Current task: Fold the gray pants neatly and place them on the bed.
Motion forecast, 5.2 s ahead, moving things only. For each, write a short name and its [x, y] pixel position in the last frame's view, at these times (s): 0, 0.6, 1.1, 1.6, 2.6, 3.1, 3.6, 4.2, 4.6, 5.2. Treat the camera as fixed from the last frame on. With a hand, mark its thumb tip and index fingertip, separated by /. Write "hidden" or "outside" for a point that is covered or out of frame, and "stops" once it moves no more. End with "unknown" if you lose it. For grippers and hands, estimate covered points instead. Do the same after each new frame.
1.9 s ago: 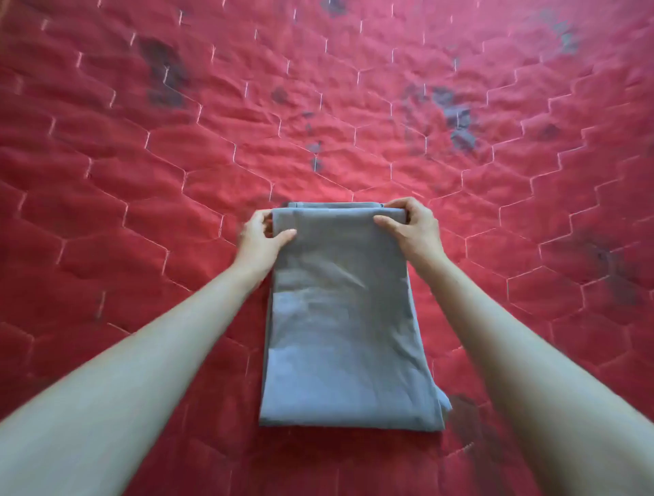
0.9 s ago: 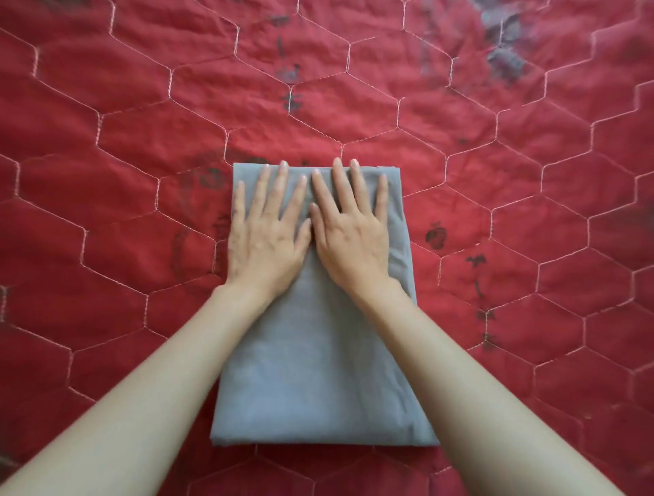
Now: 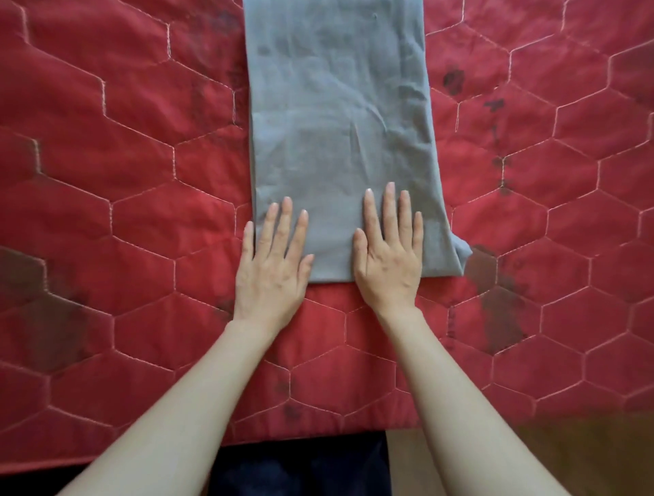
gray pants: [342, 133] [342, 133] [342, 133] [342, 133] [342, 157] [328, 199] [316, 234] stops
left hand: [305, 254]/[296, 213] [333, 112]/[332, 65] [313, 189]/[303, 144] [310, 202]/[299, 158] [378, 47]/[396, 3] [249, 132]/[233, 84] [286, 246]/[283, 202] [307, 228]/[306, 185] [250, 163]/[245, 132] [221, 253]/[185, 205]
right hand: [362, 229]/[373, 195] [365, 148]/[373, 108] [356, 52]/[360, 9] [386, 99]/[397, 54] [419, 222]/[449, 194] [390, 252]/[417, 223] [305, 241]/[308, 201] [337, 221]/[344, 182] [395, 153]/[406, 114] [412, 244]/[431, 207]

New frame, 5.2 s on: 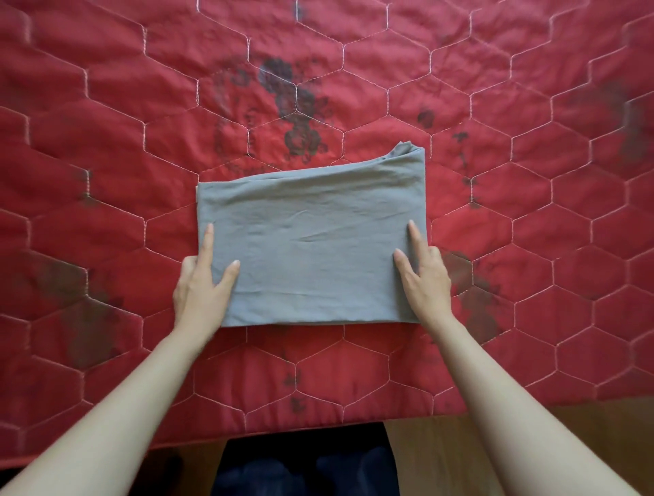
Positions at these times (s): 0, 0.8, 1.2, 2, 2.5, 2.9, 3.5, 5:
gray pants: [317, 243] [440, 288] outside outside outside outside outside outside
left hand: [237, 260]/[208, 220] [362, 273]/[347, 233] outside outside outside outside outside outside
right hand: [398, 250]/[412, 219] [526, 280]/[542, 251] outside outside outside outside outside outside

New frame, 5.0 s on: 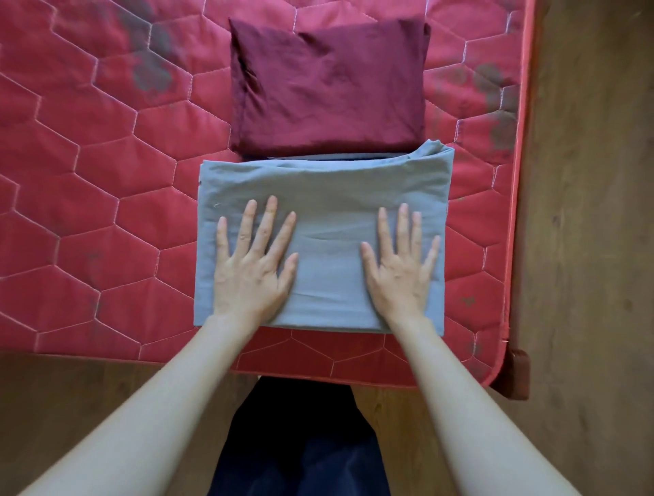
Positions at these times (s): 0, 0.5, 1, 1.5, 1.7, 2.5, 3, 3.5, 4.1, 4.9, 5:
folded clothes stack with maroon shirt on top: [329, 90] [329, 90] [329, 90] [324, 98] [323, 95] [324, 97] [326, 84] [375, 9] [359, 226] [334, 251] [335, 250]
left hand: [290, 255]/[284, 215] [284, 249]/[273, 204] [287, 99]/[270, 50] [274, 94]/[254, 59] [273, 90]/[253, 54] [276, 82]/[250, 53] [279, 69]/[252, 41] outside [290, 205]/[256, 147] [277, 233]/[254, 187] [275, 231]/[252, 188]
right hand: [366, 246]/[386, 213] [379, 241]/[396, 209] [390, 108]/[412, 68] [368, 87]/[393, 54] [370, 88]/[394, 53] [369, 86]/[391, 49] [369, 70]/[393, 28] outside [425, 216]/[471, 157] [392, 247]/[425, 207] [393, 246]/[425, 206]

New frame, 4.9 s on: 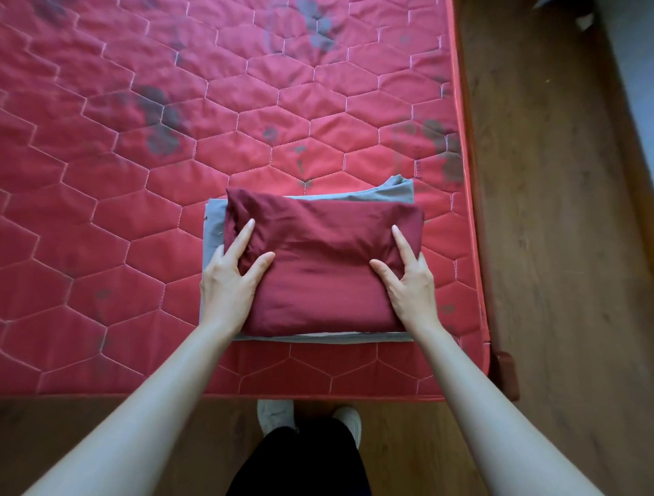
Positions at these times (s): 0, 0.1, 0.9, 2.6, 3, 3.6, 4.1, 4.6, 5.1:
gray pants: [312, 268] [312, 268] [312, 268] [313, 266] [312, 267] [349, 302] hidden hidden hidden
folded clothes stack with maroon shirt on top: [323, 266] [323, 265] [324, 264] [318, 266] [318, 265] [358, 291] hidden hidden hidden
left hand: [273, 252]/[253, 216] [271, 251]/[251, 216] [295, 247]/[298, 213] unknown
right hand: [372, 259]/[394, 224] [372, 258]/[394, 223] [299, 247]/[295, 216] [374, 263]/[395, 227] [377, 264]/[405, 226] [513, 283]/[547, 182] unknown

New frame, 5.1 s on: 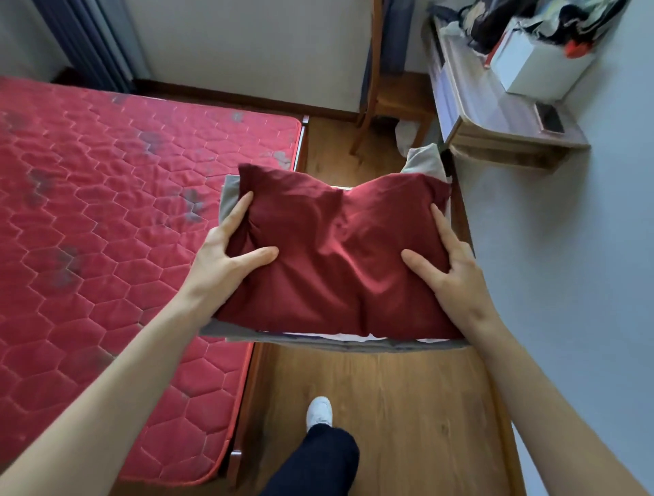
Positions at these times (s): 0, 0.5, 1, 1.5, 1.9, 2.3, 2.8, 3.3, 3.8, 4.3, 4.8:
gray pants: [337, 264] [352, 132] [339, 15] outside outside outside outside outside outside outside outside
folded clothes stack with maroon shirt on top: [342, 258] [354, 128] [340, 12] outside outside outside outside outside outside outside outside
left hand: [279, 251]/[254, 187] [315, 129]/[294, 87] [311, 13]/outside outside outside outside outside outside outside outside outside
right hand: [403, 249]/[434, 201] [391, 119]/[403, 90] [367, 4]/outside outside outside outside outside outside outside outside outside

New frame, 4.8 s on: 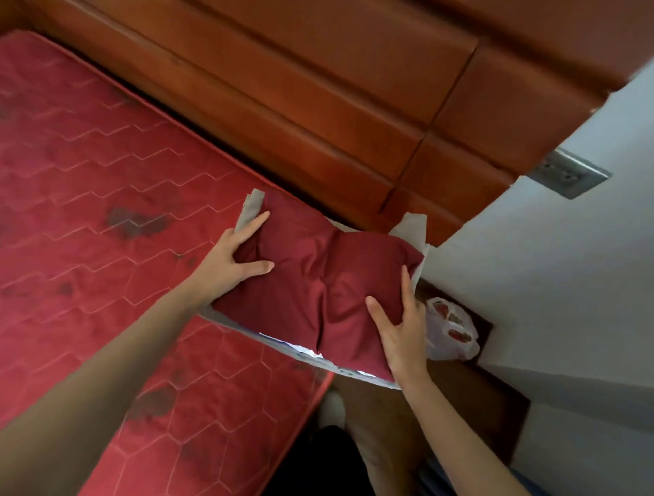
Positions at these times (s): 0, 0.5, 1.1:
gray pants: [315, 292] [303, 264] [301, 255]
folded clothes stack with maroon shirt on top: [320, 286] [305, 260] [304, 254]
left hand: [273, 266]/[271, 211] [272, 242]/[273, 207] [310, 249]/[322, 230]
right hand: [367, 295]/[405, 262] [339, 276]/[367, 261] [310, 250]/[318, 231]

